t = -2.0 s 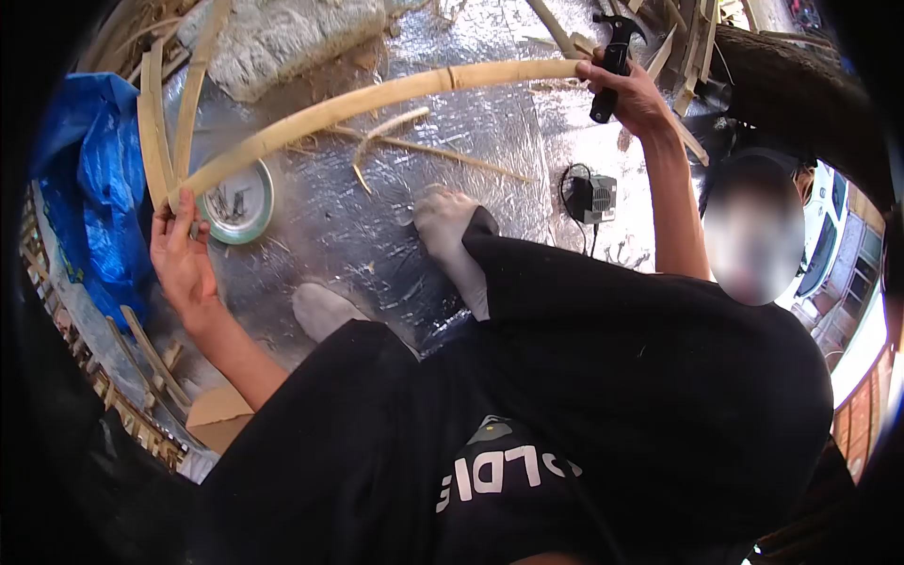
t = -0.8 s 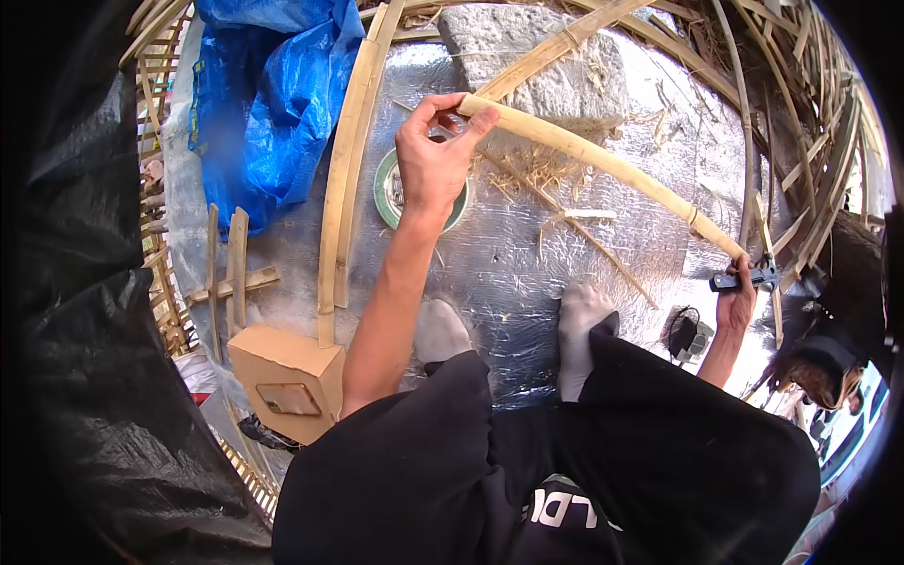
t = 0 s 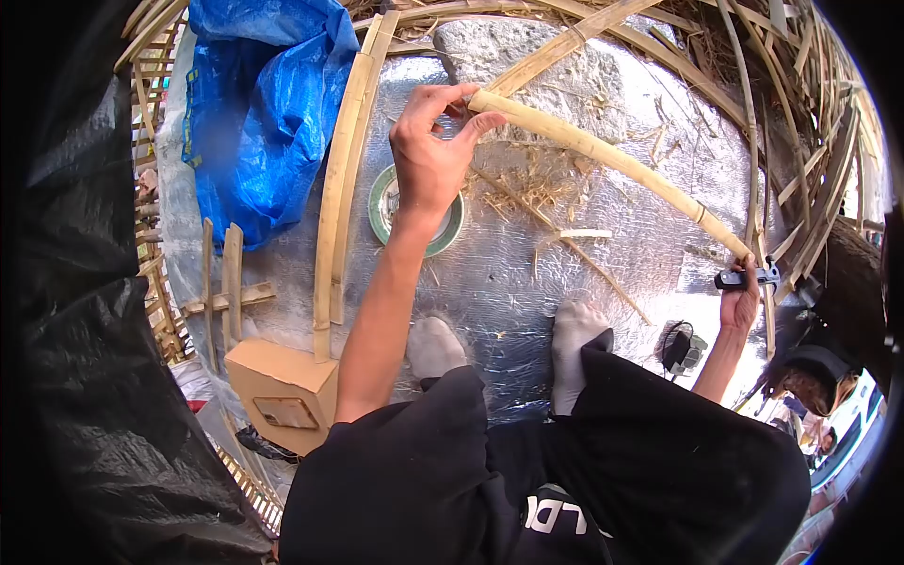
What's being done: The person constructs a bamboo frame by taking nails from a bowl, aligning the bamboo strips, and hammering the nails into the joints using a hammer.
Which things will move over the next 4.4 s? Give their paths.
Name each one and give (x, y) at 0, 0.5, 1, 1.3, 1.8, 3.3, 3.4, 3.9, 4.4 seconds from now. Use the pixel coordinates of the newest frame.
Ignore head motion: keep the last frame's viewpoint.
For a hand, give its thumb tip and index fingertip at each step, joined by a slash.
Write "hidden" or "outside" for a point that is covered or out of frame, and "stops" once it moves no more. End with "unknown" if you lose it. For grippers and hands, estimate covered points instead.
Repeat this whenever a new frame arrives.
black claw hammer: (746, 278) (745, 278) (777, 289) (549, 132) (532, 120) stops
triangular bamboo frame: (621, 162) (620, 162) (629, 168) (667, 198) (650, 194) stops
left hand: (503, 121)/(478, 88) (500, 121)/(476, 93) (494, 124)/(475, 100) (486, 130)/(472, 94) (471, 134)/(455, 111) (392, 224)/(381, 209) (404, 223)/(396, 211) (366, 218)/(363, 218) (468, 107)/(454, 106)
right hand: (751, 261)/(749, 252) (752, 258)/(749, 252) (776, 251)/(768, 256) (543, 147)/(537, 110) (520, 138)/(526, 122) stops

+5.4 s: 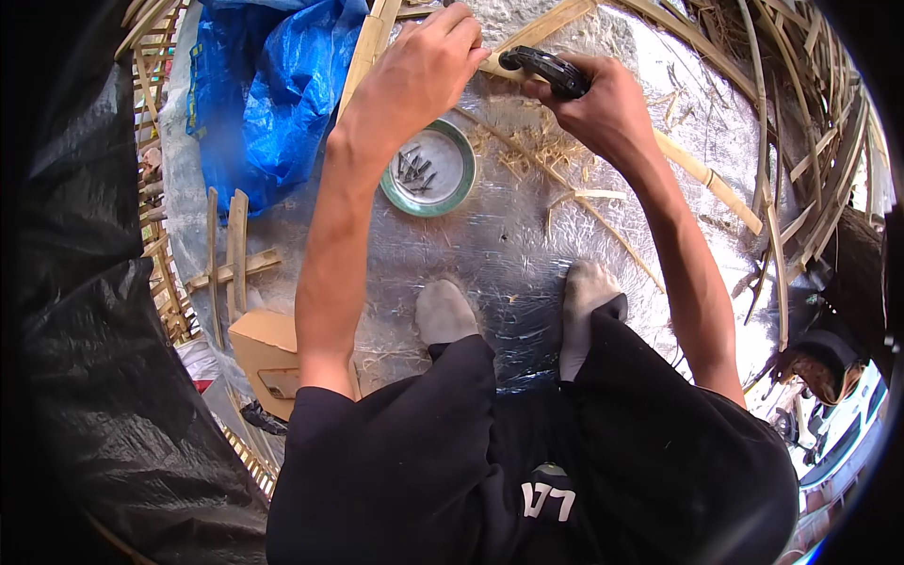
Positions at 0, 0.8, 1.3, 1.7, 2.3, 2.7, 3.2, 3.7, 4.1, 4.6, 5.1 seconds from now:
black claw hammer: (545, 69) (546, 70) (549, 65) (546, 52) (534, 65) (542, 47) stops
triangular bamboo frame: (670, 150) (668, 151) (670, 150) (663, 144) (653, 139) (657, 146) (659, 145) (655, 144) stops
small metal nail: hidden (499, 47) (489, 52) (483, 58) (477, 66) (474, 42) hidden hidden hidden hidden (487, 49)
left hand: (492, 52)/(481, 44) (492, 54)/(485, 49) (478, 58)/(476, 47) (487, 69)/(484, 49) (481, 76)/(473, 63) (472, 44)/(450, 34) (488, 46)/(480, 24) (484, 54)/(480, 42) (492, 52)/(483, 48) (483, 59)/(476, 58) (477, 55)/(444, 42)
right hand: (530, 87)/(539, 72) (528, 88)/(538, 68) (528, 87)/(538, 69) (515, 74)/(537, 70) (502, 83)/(541, 83) (495, 70)/(535, 73) stops

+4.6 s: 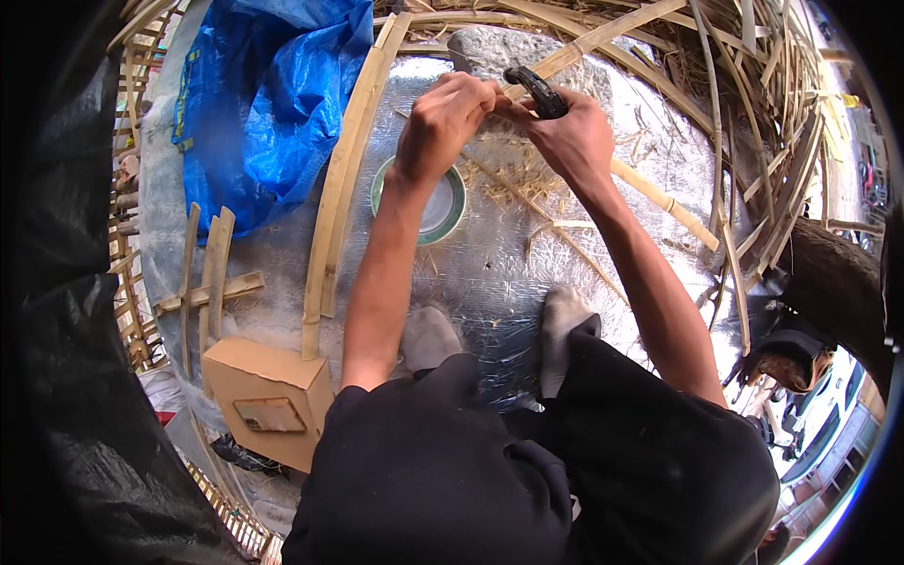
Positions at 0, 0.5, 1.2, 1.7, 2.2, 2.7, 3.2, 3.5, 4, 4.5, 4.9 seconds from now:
black claw hammer: (537, 90) (536, 89) (541, 88) (542, 83) (539, 83) (568, 82) (539, 115) (560, 116) (527, 120) (549, 114) (566, 96)
triangular bamboo frame: (627, 177) (626, 174) (635, 180) (647, 189) (644, 187) (660, 195) (630, 176) (627, 177) (622, 177) (625, 186) (639, 197)
left hand: (489, 100)/(487, 99) (482, 96)/(456, 82) (491, 104)/(494, 90) stops
right hand: (497, 108)/(529, 116) (495, 106)/(529, 112) (510, 105)/(530, 112) (515, 105)/(538, 114) (515, 108)/(540, 116) (545, 99)/(555, 111) (519, 129)/(545, 132) (531, 129)/(553, 128) (521, 124)/(545, 119) (526, 124)/(547, 129) (538, 105)/(559, 115)

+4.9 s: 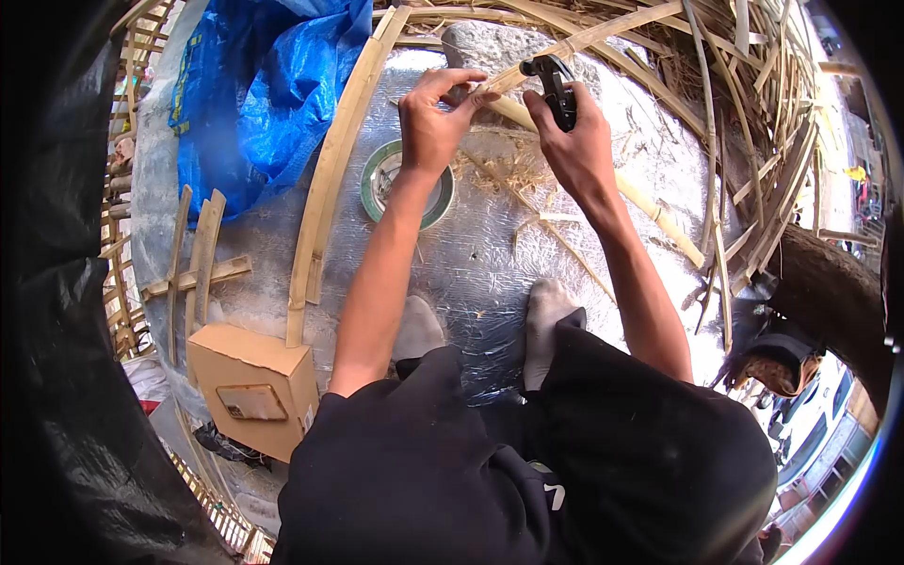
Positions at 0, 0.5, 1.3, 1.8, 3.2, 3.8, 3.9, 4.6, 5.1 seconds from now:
black claw hammer: (557, 89) (547, 108) (567, 87) (560, 102) (524, 108) (514, 108) (555, 109) (519, 106) (533, 99)
triangular bamboo frame: (626, 189) (623, 181) (625, 187) (609, 175) (585, 157) (587, 161) (599, 170) (586, 162) (598, 175)
left hand: (493, 96)/(485, 80) (485, 108)/(483, 85) (484, 111)/(482, 92) (482, 108)/(480, 90) (482, 110)/(481, 88) (481, 108)/(478, 85) stops
right hand: (528, 96)/(548, 108) (525, 110)/(541, 131) (542, 110)/(548, 109) (542, 122)/(538, 122) (515, 126)/(522, 126) (500, 121)/(516, 123) (527, 123)/(537, 125) (506, 121)/(520, 121) (515, 116)/(530, 119)

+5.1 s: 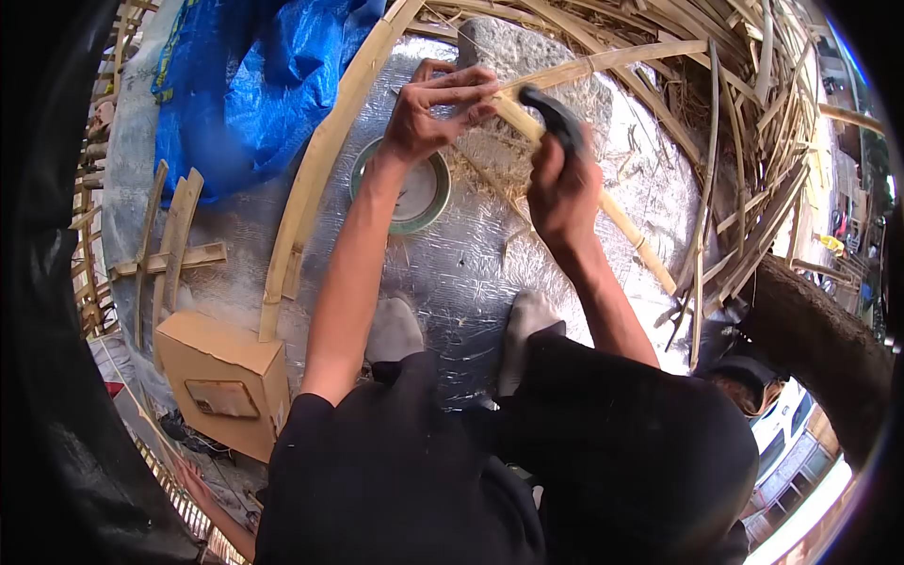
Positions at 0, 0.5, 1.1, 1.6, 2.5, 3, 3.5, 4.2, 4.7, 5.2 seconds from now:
black claw hammer: (557, 120) (552, 116) (576, 140) (541, 116) (518, 118) (535, 104) (577, 90) (605, 147) (687, 284) (720, 292)
triangular bamboo frame: (612, 210) (610, 207) (616, 213) (604, 203) (595, 195) (606, 205) (619, 229) (619, 229) (633, 220) (646, 202)
left hand: (490, 113)/(497, 86) (489, 117)/(498, 88) (490, 141)/(495, 90) (492, 141)/(500, 88) (485, 134)/(498, 83) (492, 134)/(499, 82) (459, 137)/(427, 57) (453, 155)/(432, 121) (538, 114)/(501, 53) (569, 150)/(524, 75)
right hand: (536, 135)/(548, 139) (532, 120)/(546, 126) (544, 143)/(552, 145) (527, 118)/(541, 124) (505, 130)/(523, 135) (522, 111)/(534, 122) (548, 100)/(559, 110) (585, 145)/(581, 161) (678, 264)/(680, 274) (707, 276)/(706, 282)

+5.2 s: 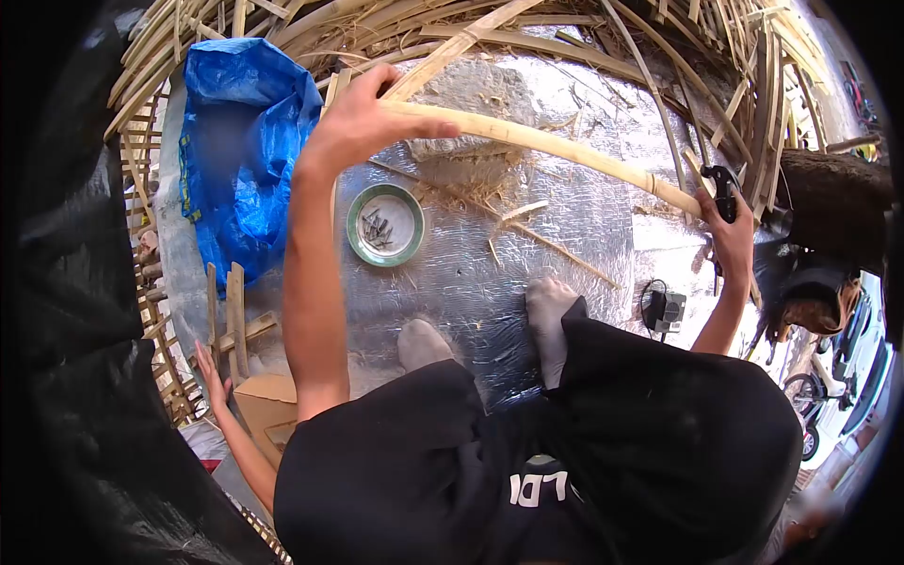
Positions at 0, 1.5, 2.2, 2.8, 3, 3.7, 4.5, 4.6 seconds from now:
black claw hammer: (723, 201) (585, 133) (567, 103) (530, 85) (539, 90) (520, 70) (514, 70) (512, 69)
triangular bamboo frame: (554, 144) (427, 177) (383, 184) (383, 207) (406, 230) (432, 228) (438, 219) (441, 212)
left hand: (449, 139)/(406, 102) (291, 267)/(262, 259) (276, 313)/(239, 306) (303, 330)/(271, 328) (345, 370)/(308, 371) (396, 370)/(367, 372) (381, 226)/(372, 216) (382, 224)/(374, 217)
right hand: (698, 190)/(707, 198) (551, 121)/(564, 128) (528, 98)/(542, 99) (489, 106)/(514, 100) (492, 107)/(512, 95) (489, 95)/(509, 70) (478, 104)/(502, 86) (478, 103)/(504, 87)

